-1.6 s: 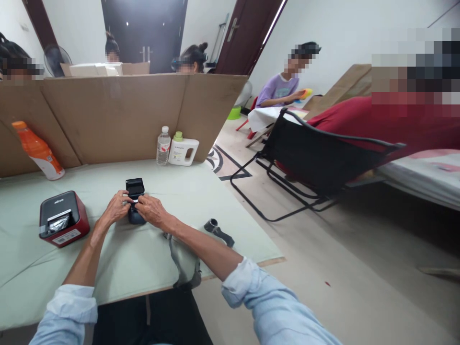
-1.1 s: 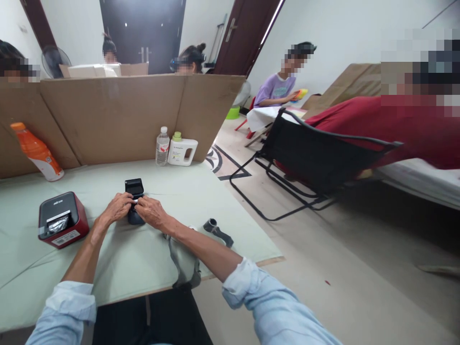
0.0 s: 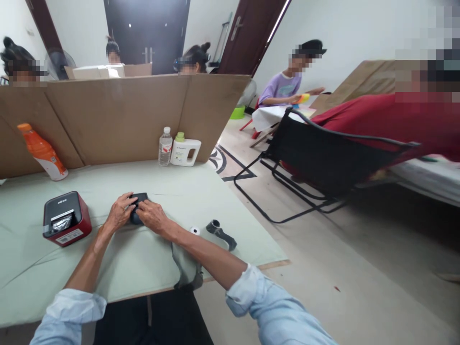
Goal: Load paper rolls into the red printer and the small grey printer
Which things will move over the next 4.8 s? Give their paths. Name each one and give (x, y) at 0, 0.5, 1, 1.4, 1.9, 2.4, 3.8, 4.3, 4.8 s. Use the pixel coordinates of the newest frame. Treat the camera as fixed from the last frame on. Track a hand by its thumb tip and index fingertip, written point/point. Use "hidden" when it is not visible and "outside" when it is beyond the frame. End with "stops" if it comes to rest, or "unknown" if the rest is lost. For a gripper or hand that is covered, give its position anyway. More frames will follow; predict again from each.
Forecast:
small grey printer: (138, 208) (138, 209) (139, 209) (138, 208) (140, 205) (179, 195) (179, 199) stops
left hand: (133, 205)/(138, 199) (134, 221)/(135, 203) (138, 224)/(135, 204) (136, 224)/(133, 200) (136, 220)/(137, 191) (177, 213)/(176, 181) (150, 244)/(156, 230) (62, 275)/(60, 267) unknown
right hand: (139, 212)/(138, 215) (142, 215)/(140, 205) (148, 220)/(144, 201) (149, 219)/(145, 200) (148, 213)/(149, 211) (184, 200)/(184, 201) (210, 252)/(207, 241) (154, 257)/(146, 251) (82, 248)/(83, 222)

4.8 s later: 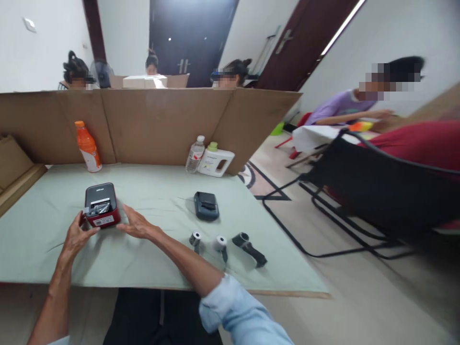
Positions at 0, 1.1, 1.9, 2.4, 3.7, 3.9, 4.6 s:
right hand: (116, 229)/(118, 207) (179, 224)/(171, 207) (177, 213)/(170, 204) (179, 213)/(169, 206) (177, 215)/(169, 209) stops

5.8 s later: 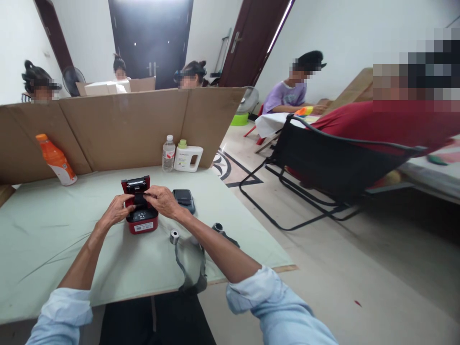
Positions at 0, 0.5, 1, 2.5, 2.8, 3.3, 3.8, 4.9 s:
black paper roll with white end: (174, 237) (174, 237) (174, 237) (177, 234) (176, 236) (164, 225) (140, 205) (156, 217)
black paper roll with loose tail: (139, 202) (141, 191) (183, 200) (204, 226) stops
left hand: (134, 206)/(137, 199) (138, 199)/(139, 198) (172, 202)/(176, 200) (173, 236)/(183, 233) (169, 231)/(176, 237) (154, 224)/(165, 223) (126, 207)/(133, 201) (155, 226)/(160, 220)
right hand: (145, 196)/(142, 200) (145, 175)/(148, 184) (219, 202)/(218, 211) (192, 272)/(195, 257) (181, 271)/(179, 260) (184, 260)/(173, 254) (153, 224)/(150, 215) (165, 206)/(157, 222)

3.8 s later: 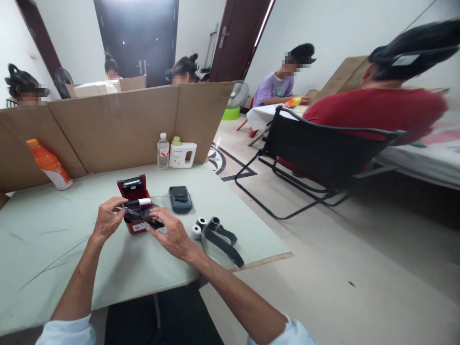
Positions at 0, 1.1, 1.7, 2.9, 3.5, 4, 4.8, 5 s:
black paper roll with white end: (137, 205) (152, 217) (155, 233) (168, 231) (164, 246) (164, 239) (159, 248) (161, 251)
left hand: (122, 209)/(130, 202) (151, 225)/(156, 220) (165, 257)/(167, 218) (171, 252)/(167, 193) (163, 261)/(166, 211) (163, 259)/(161, 203) (151, 260)/(177, 226) (152, 263)/(171, 225)
right hand: (150, 224)/(147, 215) (160, 205)/(154, 221) (162, 231)/(153, 238) (180, 227)/(163, 240) (175, 243)/(157, 251) (173, 236)/(156, 247) (164, 248)/(154, 255) (170, 251)/(154, 258)

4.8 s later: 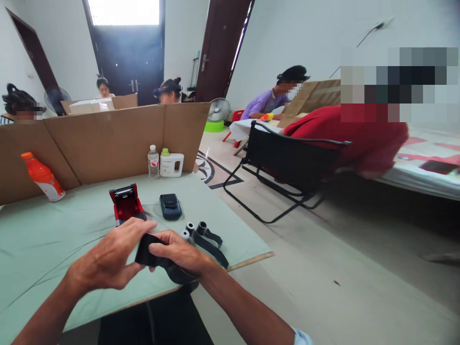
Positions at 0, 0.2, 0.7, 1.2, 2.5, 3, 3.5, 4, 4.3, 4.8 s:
black paper roll with white end: (147, 250) (149, 253) (146, 254) (144, 257) (145, 252) (144, 254) (144, 251) (147, 241) (144, 241) (149, 233)
left hand: (140, 262)/(161, 228) (141, 265)/(156, 227) (136, 261)/(154, 229) (147, 275)/(156, 227) (148, 270)/(155, 223) (147, 271)/(162, 235) (148, 266)/(160, 232) (148, 257)/(154, 220) (147, 256)/(154, 220) (144, 256)/(152, 208)
right hand: (151, 249)/(143, 258) (156, 251)/(144, 261) (150, 254)/(142, 259) (151, 253)/(143, 266) (151, 244)/(144, 261) (148, 248)/(145, 261) (149, 246)/(145, 259) (151, 235)/(145, 252) (146, 235)/(144, 251) (154, 224)/(143, 237)

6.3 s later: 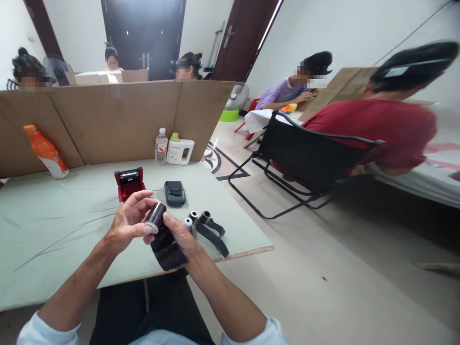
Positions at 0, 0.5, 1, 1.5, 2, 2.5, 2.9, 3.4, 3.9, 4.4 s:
black paper roll with white end: (155, 218) (149, 222) (153, 217) (149, 225) (149, 233) (147, 231) (151, 225) (161, 218) (153, 229) (146, 233)
left hand: (151, 232)/(151, 192) (145, 235)/(166, 201) (148, 231)/(156, 189) (150, 242)/(163, 200) (150, 249)/(161, 205) (147, 245)/(165, 211) (153, 247)/(159, 199) (157, 232)/(159, 188) (154, 242)/(165, 212) (142, 244)/(157, 216)
right hand: (163, 212)/(148, 224) (153, 216)/(148, 230) (161, 213)/(148, 223) (153, 221)/(147, 231) (155, 228)/(144, 236) (151, 226)/(145, 233) (155, 218)/(147, 229) (171, 216)/(151, 223) (156, 224)/(151, 233) (147, 229)/(147, 236)

